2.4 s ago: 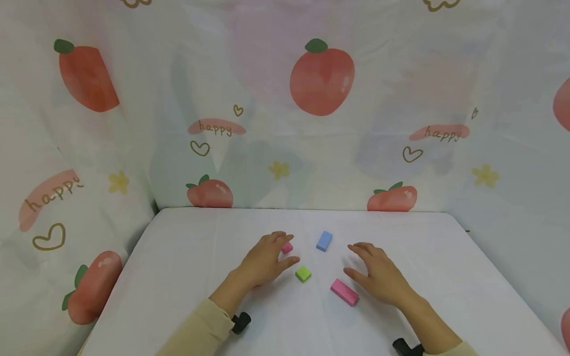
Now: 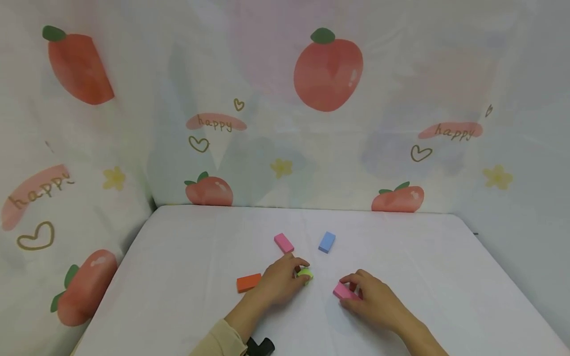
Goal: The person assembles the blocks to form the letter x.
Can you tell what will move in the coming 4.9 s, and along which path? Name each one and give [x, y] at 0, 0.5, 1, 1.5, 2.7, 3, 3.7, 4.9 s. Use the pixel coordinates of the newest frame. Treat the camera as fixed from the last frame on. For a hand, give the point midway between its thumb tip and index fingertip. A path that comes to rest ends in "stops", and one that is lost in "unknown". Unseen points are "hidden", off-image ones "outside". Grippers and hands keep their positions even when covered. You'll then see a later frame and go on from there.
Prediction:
pink rectangular block: [346, 294] [346, 293] [346, 294] [346, 294] [344, 296] [342, 295] [339, 295] [334, 292]

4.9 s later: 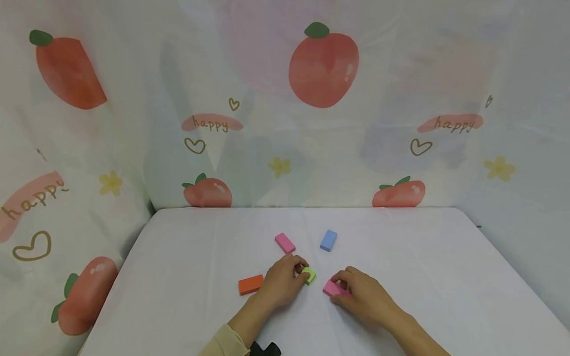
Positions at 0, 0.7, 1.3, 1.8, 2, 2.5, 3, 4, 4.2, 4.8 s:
pink rectangular block: [336, 291] [331, 290] [328, 288] stops
right hand: [341, 291] [337, 289] [333, 287] [332, 288] [330, 287] [329, 286] [329, 287] [332, 269] [332, 266] [337, 255]

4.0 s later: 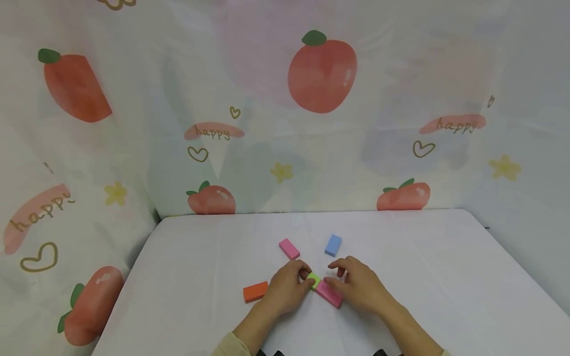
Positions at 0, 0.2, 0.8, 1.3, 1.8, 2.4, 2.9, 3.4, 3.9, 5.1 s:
right hand: [336, 274] [337, 271] [342, 259] [346, 251] [348, 244] stops

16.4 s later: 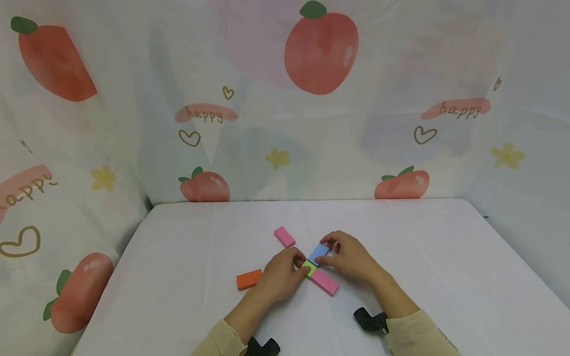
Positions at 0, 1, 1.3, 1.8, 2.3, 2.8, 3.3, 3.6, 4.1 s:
right hand: [329, 252] [328, 253] [328, 254] [330, 251] [327, 254] [327, 263] [325, 271] stops

